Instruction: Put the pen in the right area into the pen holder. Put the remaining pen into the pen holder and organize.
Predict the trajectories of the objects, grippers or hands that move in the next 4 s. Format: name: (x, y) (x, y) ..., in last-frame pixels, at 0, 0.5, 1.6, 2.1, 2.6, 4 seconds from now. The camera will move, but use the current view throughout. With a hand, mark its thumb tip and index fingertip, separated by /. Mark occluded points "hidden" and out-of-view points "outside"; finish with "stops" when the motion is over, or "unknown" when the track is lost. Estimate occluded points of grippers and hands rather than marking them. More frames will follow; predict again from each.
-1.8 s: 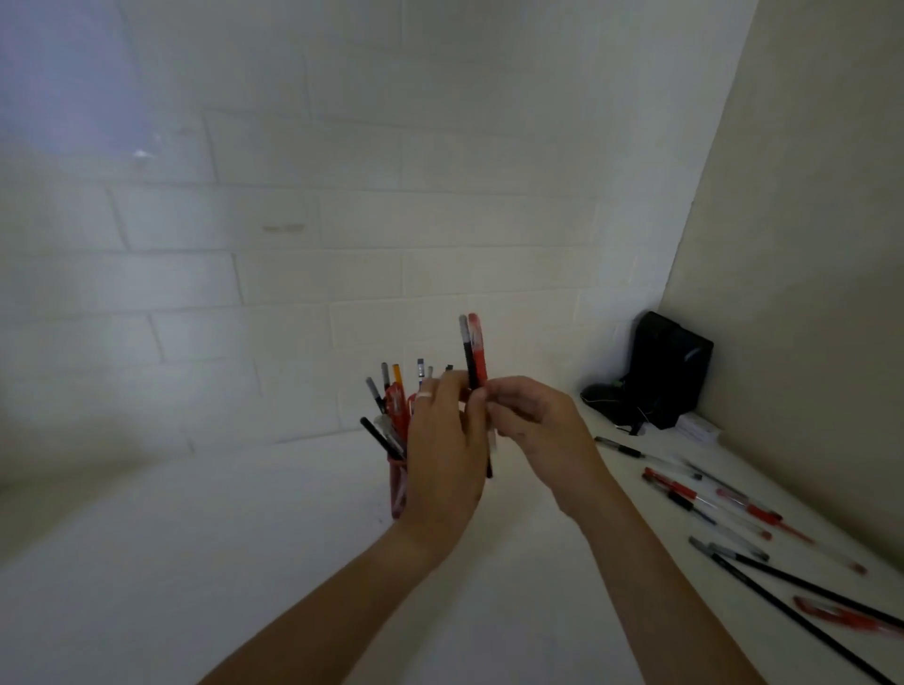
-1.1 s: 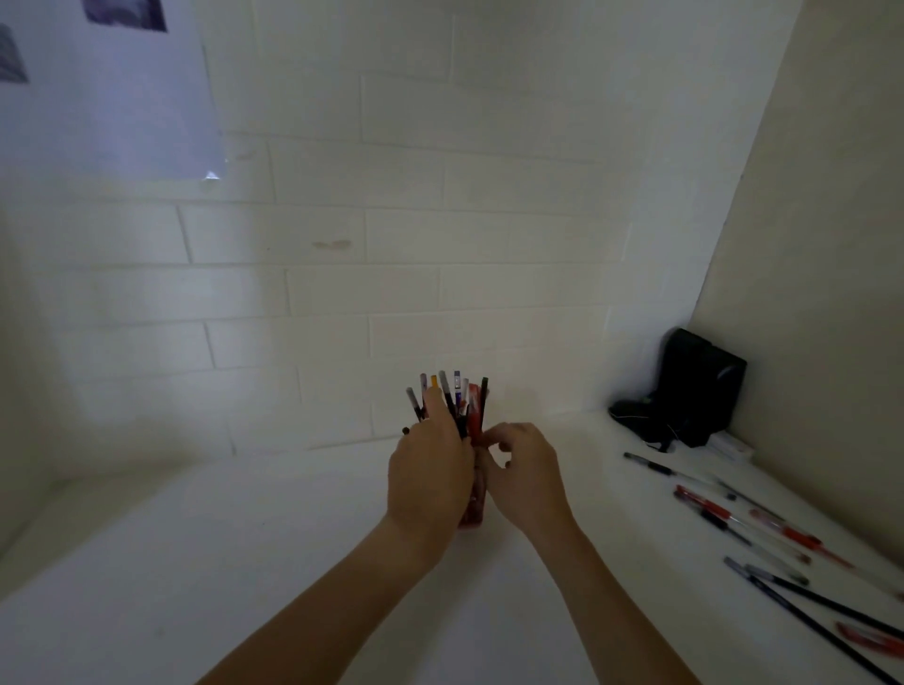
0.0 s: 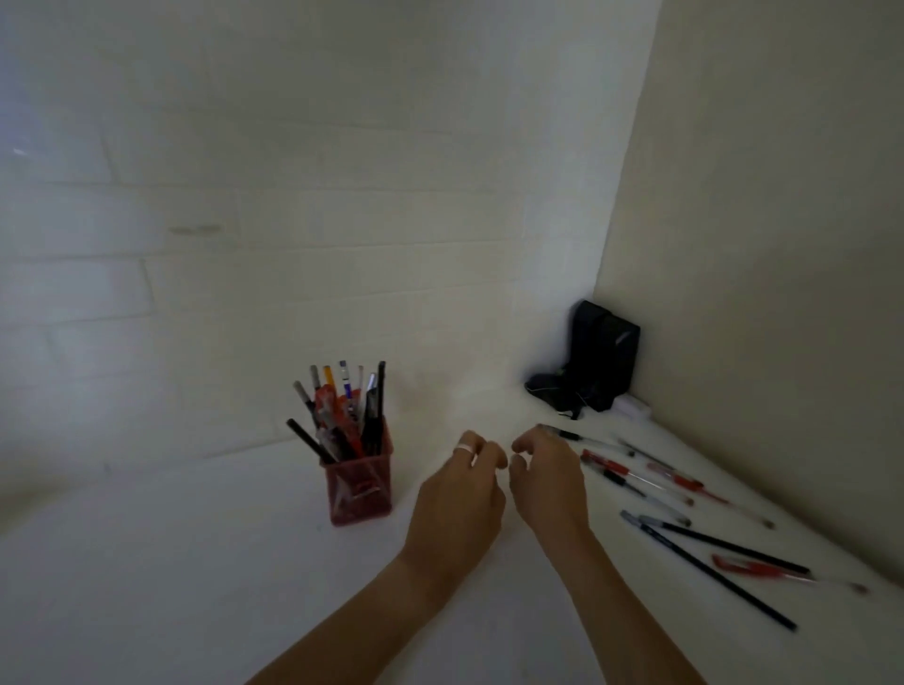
pair of black pencils: (718, 556) (718, 556) (634, 535) (544, 502) (351, 392) (323, 330)
red gel pen: (780, 573) (780, 573) (725, 566) (653, 515) (432, 362) hidden
left hand: (485, 483)/(501, 465) (649, 540)/(634, 481) (576, 510)/(578, 508) (494, 468)/(511, 474) (331, 372)/(347, 371) (351, 363)/(355, 368)
right hand: (518, 456)/(517, 444) (694, 502)/(717, 491) (714, 559)/(697, 527) (647, 525)/(651, 521) (439, 353)/(440, 352) (356, 415)/(366, 408)

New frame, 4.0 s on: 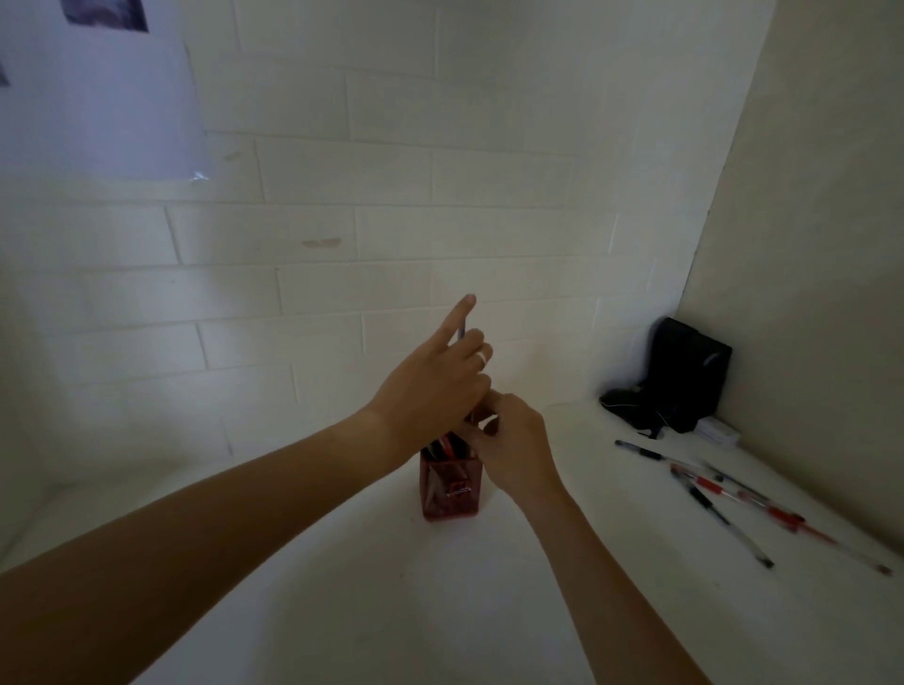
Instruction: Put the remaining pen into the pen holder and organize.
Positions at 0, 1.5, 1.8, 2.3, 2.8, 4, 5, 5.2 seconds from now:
red gel pen: (729, 494) (729, 494) (729, 494) (724, 513) (726, 515) hidden hidden hidden
red gel pen: (811, 531) (811, 531) (811, 531) (793, 503) (761, 503) hidden hidden hidden
bunch of black gel pens: (720, 517) (720, 517) (700, 493) (711, 508) (718, 522) (638, 528) (481, 349) (465, 304)
left hand: (457, 369)/(458, 374) (651, 517)/(668, 497) (668, 497)/(678, 451) (682, 492)/(688, 462) (693, 510)/(706, 492) (629, 532)/(603, 515) (474, 256)/(493, 264) (472, 229)/(491, 235)
right hand: (454, 418)/(463, 412) (731, 512)/(730, 506) (714, 509)/(722, 500) (791, 510)/(795, 495) (760, 517)/(756, 509) (625, 537)/(635, 538) (466, 384)/(468, 393) (442, 348)/(437, 344)

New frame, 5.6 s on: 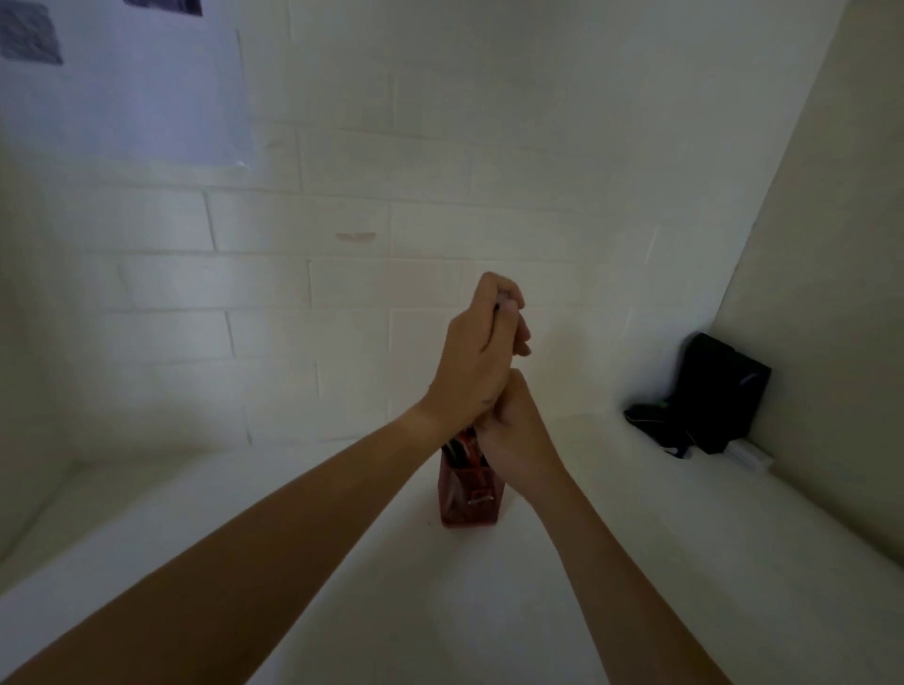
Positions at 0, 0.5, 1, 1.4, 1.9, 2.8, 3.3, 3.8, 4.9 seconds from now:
red gel pen: hidden (508, 653) (508, 653) (508, 653) (508, 653) outside (544, 681) (471, 393) hidden
red gel pen: hidden (555, 621) hidden hidden hidden hidden outside (569, 434) hidden
bunch of black gel pens: (497, 360) (494, 417) (496, 421) (497, 406) hidden hidden hidden hidden hidden
left hand: (504, 301)/(516, 311) (492, 346)/(499, 374) (489, 341)/(496, 339) (486, 333)/(507, 340) (529, 421)/(539, 418) outside outside/(548, 649) (482, 400)/(471, 387) (512, 445)/(461, 401)
right hand: (466, 394)/(463, 402) (461, 424)/(496, 380) (479, 422)/(491, 401) (492, 411)/(494, 397) (511, 427)/(514, 408) unknown

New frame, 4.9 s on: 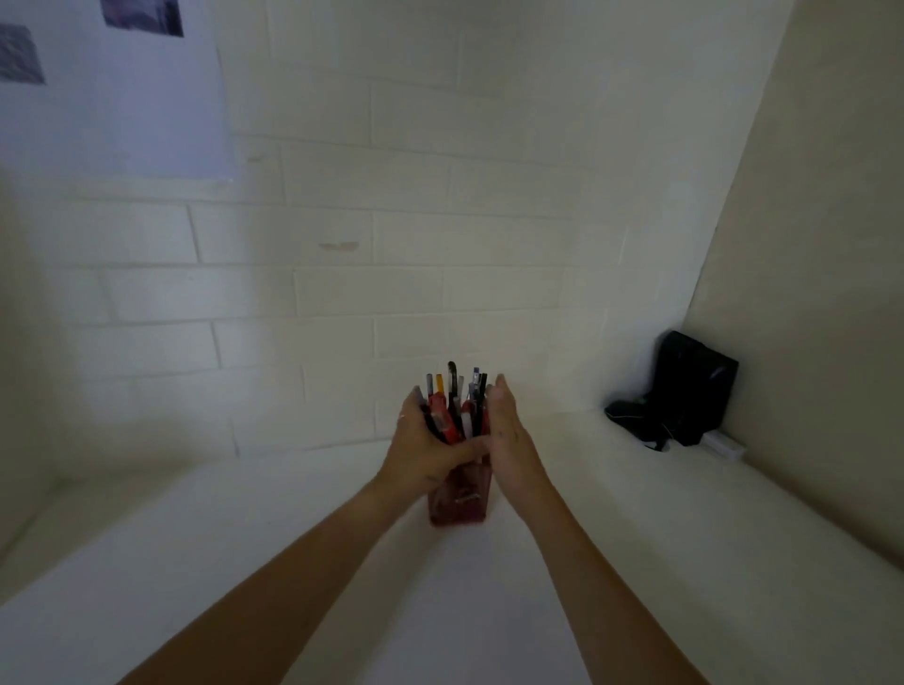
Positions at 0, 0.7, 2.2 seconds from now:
left hand: (496, 442)/(446, 403) (482, 438)/(454, 397) (475, 425)/(399, 380)
right hand: (493, 383)/(488, 374) (475, 388)/(450, 390) (474, 405)/(498, 395)

